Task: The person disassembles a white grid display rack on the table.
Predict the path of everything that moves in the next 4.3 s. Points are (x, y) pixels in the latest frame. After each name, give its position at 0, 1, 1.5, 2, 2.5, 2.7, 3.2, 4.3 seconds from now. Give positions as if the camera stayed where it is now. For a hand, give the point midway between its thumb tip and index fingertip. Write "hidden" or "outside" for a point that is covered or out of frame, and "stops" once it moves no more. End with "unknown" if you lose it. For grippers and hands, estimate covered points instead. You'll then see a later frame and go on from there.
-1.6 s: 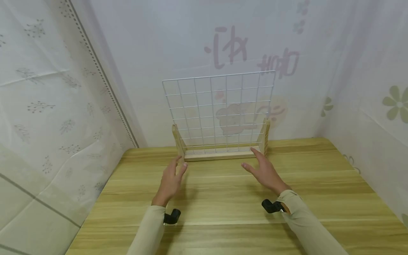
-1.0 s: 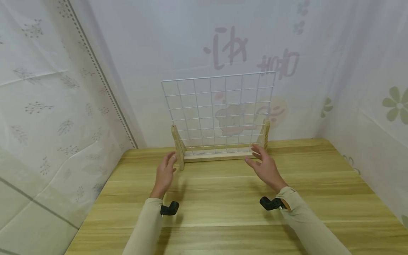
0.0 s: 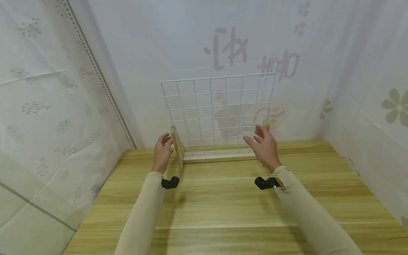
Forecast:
left hand: (166, 136) (166, 127) (167, 127) (167, 128) (167, 128) (168, 129) (168, 131) (170, 142)
right hand: (246, 131) (241, 120) stops

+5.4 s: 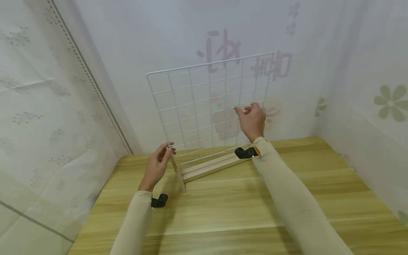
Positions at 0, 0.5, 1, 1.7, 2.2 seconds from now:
white wire grid panel: (219, 113) (217, 108) (215, 100) (217, 83) (229, 81)
right hand: (238, 107) (237, 101) (237, 94) (242, 77) (255, 74)

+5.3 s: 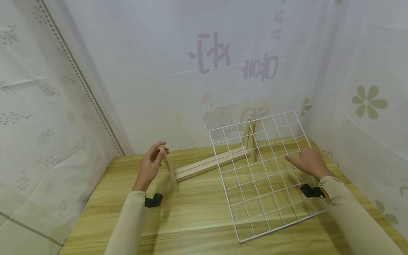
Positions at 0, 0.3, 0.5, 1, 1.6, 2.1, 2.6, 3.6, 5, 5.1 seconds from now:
white wire grid panel: (267, 173) (269, 176) (272, 179) (276, 187) (280, 192) (281, 194) (283, 194) (287, 198) stops
left hand: (161, 147) (161, 147) (161, 147) (160, 148) (161, 147) (161, 147) (160, 149) (157, 157) (157, 163) (157, 164)
right hand: (292, 162) (294, 164) (297, 166) (299, 174) (302, 180) (303, 183) (304, 183) (308, 186) stops

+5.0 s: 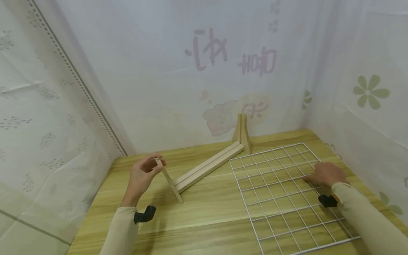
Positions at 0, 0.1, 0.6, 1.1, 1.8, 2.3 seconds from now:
white wire grid panel: (288, 196) (288, 196) (287, 196) (286, 193) (283, 192) (279, 190)
wooden rack stand: (210, 166) (210, 167) (210, 174) (214, 179) (217, 184) (217, 183)
left hand: (158, 162) (158, 163) (164, 186) (179, 209) (209, 231) (221, 232)
right hand: (309, 181) (309, 180) (308, 180) (307, 181) (305, 180) (301, 178)

